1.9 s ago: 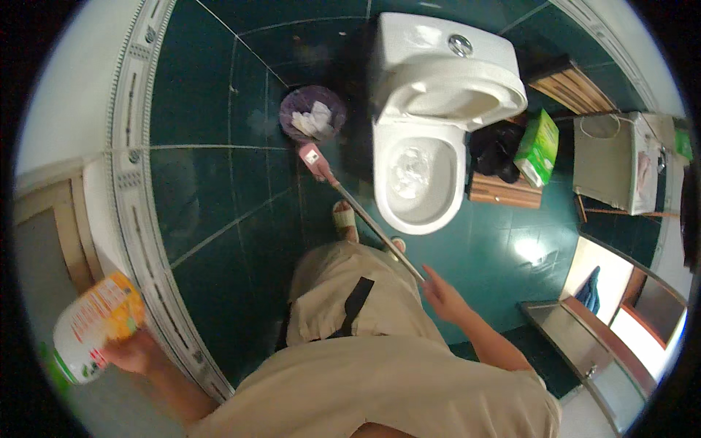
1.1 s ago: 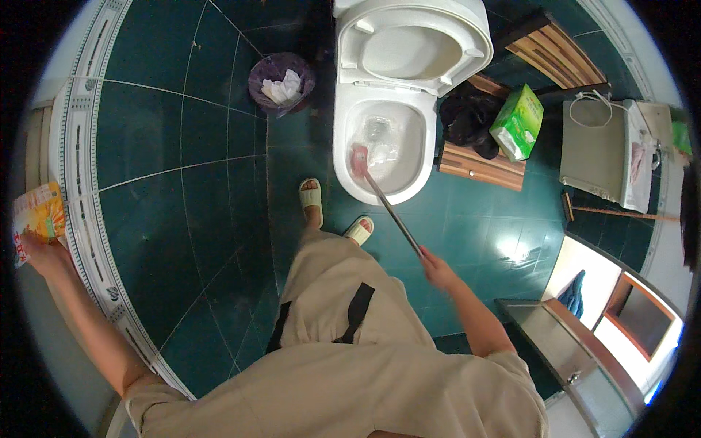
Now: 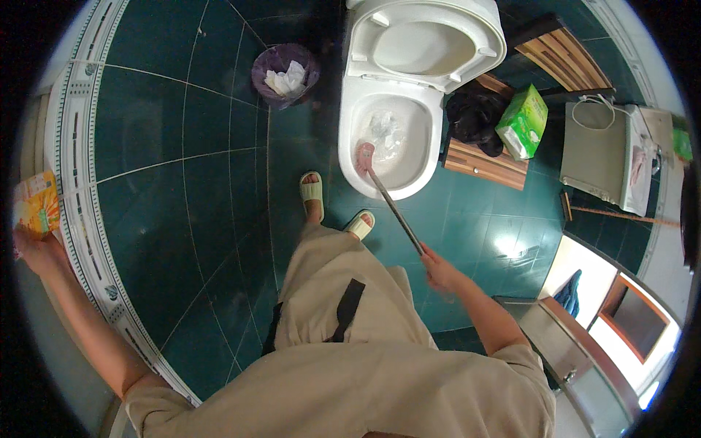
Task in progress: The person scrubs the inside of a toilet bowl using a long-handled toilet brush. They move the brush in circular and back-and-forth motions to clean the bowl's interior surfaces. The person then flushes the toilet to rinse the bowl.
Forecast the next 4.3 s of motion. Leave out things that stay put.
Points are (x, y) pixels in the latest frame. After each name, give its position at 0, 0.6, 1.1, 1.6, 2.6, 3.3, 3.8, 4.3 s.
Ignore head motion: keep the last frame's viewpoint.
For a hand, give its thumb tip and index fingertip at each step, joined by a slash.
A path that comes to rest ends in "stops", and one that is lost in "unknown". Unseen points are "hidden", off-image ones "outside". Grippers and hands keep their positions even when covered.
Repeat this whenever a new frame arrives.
pink long-handled toilet brush: (392, 207) (395, 200) (403, 207) (405, 224) (413, 209) (414, 164) (436, 169) (406, 198)
right hand: (420, 254)/(417, 241) (418, 242)/(415, 229) (426, 245)/(425, 230) (411, 268)/(414, 262) (414, 258)/(418, 246) (433, 205)/(430, 193) (476, 194)/(477, 197) (452, 244)/(450, 251)

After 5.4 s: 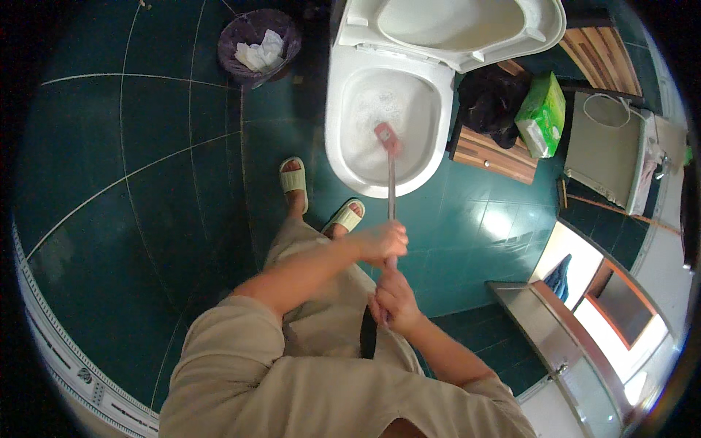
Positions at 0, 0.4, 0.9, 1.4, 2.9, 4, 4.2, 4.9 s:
pink long-handled toilet brush: (392, 211) (393, 225) (428, 204) (442, 178) (431, 114) (409, 178) (406, 201) (407, 180)
left hand: (386, 262)/(386, 254) (390, 271)/(390, 265) (429, 250)/(429, 245) (458, 220)/(455, 218) (446, 150)/(438, 149) (406, 241)/(405, 235) (403, 257)/(402, 253) (405, 237)/(406, 234)
right hand: (373, 294)/(377, 298) (372, 312)/(373, 310) (411, 301)/(418, 301) (455, 270)/(463, 263) (443, 208)/(444, 198) (410, 258)/(399, 257) (405, 278)/(393, 276) (410, 256)/(401, 256)

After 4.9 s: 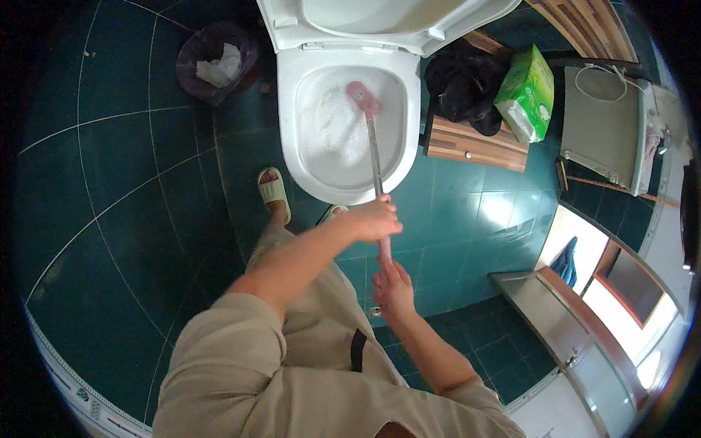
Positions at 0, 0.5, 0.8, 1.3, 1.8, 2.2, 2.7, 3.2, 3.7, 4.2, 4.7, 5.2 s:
pink long-handled toilet brush: (378, 184) (371, 182) (385, 208) (396, 180) (392, 196) (347, 228) (355, 212) (356, 222) (339, 208) (371, 194) (363, 229) (391, 223)
left hand: (382, 245)/(382, 242) (380, 242)/(379, 238) (389, 262)/(390, 257) (410, 239)/(410, 236) (406, 251)/(408, 245) (359, 279)/(363, 274) (361, 260)/(363, 255) (377, 271)/(378, 265) (357, 256)/(358, 254) (367, 243)/(369, 242) (357, 282)/(362, 276) (401, 276)/(396, 270)
right hand: (385, 269)/(377, 267) (383, 266)/(372, 266) (396, 286)/(385, 283) (415, 267)/(408, 270) (426, 275)/(422, 275) (390, 302)/(371, 304) (396, 279)/(384, 290) (412, 300)/(397, 293) (375, 290)/(367, 277) (370, 280)/(373, 268) (380, 317)/(379, 292) (428, 340)/(422, 293)

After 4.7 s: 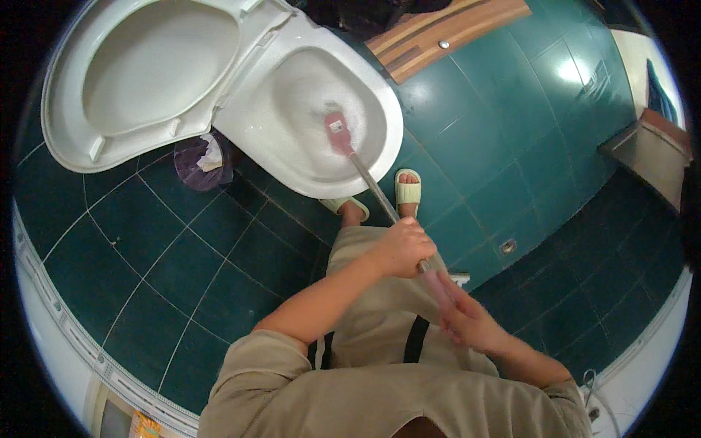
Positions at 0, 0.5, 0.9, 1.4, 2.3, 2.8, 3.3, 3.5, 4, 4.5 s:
pink long-handled toilet brush: (387, 207) (381, 199) (338, 171) (340, 180) (340, 169) (344, 128) (359, 144) (338, 126) (334, 186) (340, 158)
left hand: (419, 259)/(418, 252) (441, 244)/(428, 241) (420, 184)/(404, 182) (411, 207)/(397, 205) (427, 160)/(418, 158) (393, 101)/(384, 98) (444, 124)/(437, 119) (432, 111)/(422, 109) (418, 195)/(408, 193) (417, 181)/(405, 183)
right hand: (438, 299)/(432, 268) (447, 345)/(450, 268) (383, 209)/(399, 216) (375, 254)/(396, 258) (399, 201)/(436, 197) (292, 164)/(318, 139) (439, 108)/(469, 117) (383, 145)/(417, 145) (369, 278)/(387, 284) (387, 279)/(390, 287)

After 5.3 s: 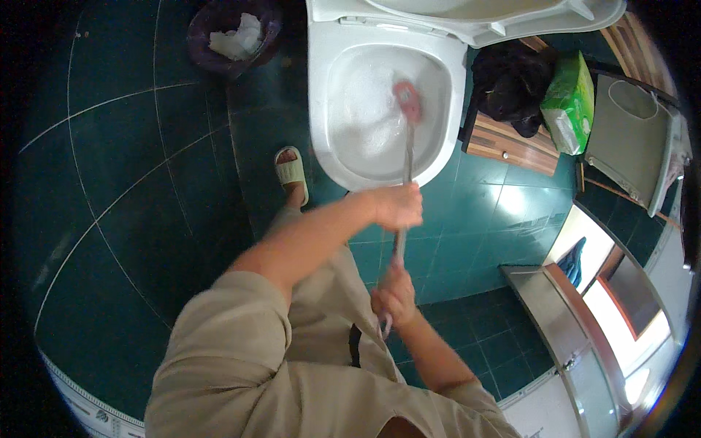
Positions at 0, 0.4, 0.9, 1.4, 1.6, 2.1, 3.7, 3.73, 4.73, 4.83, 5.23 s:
pink long-handled toilet brush: (407, 181) (401, 214) (401, 196) (396, 167) (386, 196) (390, 216) (381, 183) (381, 193) (387, 215) (396, 187) (391, 206)
left hand: (401, 225)/(400, 221) (389, 253)/(394, 250) (391, 238)/(392, 234) (382, 220)/(383, 216) (378, 240)/(377, 237) (382, 249)/(382, 246) (371, 229)/(370, 228) (369, 238)/(368, 237) (380, 256)/(380, 255) (387, 227)/(387, 226) (384, 245)/(384, 243)
right hand: (369, 293)/(373, 293) (362, 328)/(365, 322) (360, 303)/(365, 308) (344, 285)/(345, 284) (343, 314)/(340, 307) (352, 327)/(349, 319) (334, 306)/(332, 295) (334, 316)/(333, 305) (345, 333)/(344, 325) (353, 309)/(351, 298) (351, 312)/(349, 306)

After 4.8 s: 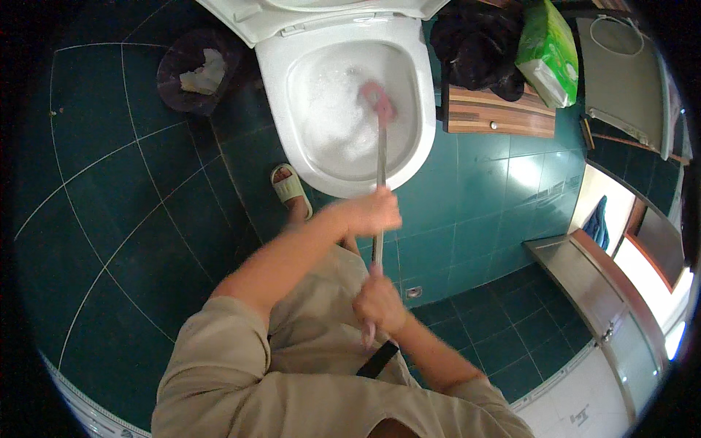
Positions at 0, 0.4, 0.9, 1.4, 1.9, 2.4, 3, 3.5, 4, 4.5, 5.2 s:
pink long-handled toilet brush: (381, 184) (381, 205) (366, 189) (348, 186) (360, 169) (360, 127) (365, 122) (374, 168) (436, 119) (396, 128) (431, 129)
left hand: (381, 227)/(381, 225) (382, 246)/(381, 244) (376, 236)/(372, 229) (363, 246)/(359, 235) (353, 170)/(355, 167) (352, 168)/(354, 164) (355, 166)/(356, 162) (390, 215)/(395, 212) (452, 163)/(458, 162) (407, 116)/(410, 108) (442, 116)/(447, 106)
right hand: (359, 316)/(355, 305) (359, 319)/(354, 313) (360, 331)/(378, 319) (416, 326)/(400, 298) (380, 227)/(368, 209) (372, 220)/(362, 203) (389, 223)/(374, 206) (428, 295)/(436, 264) (495, 328)/(508, 260) (432, 198)/(426, 187) (489, 227)/(481, 214)

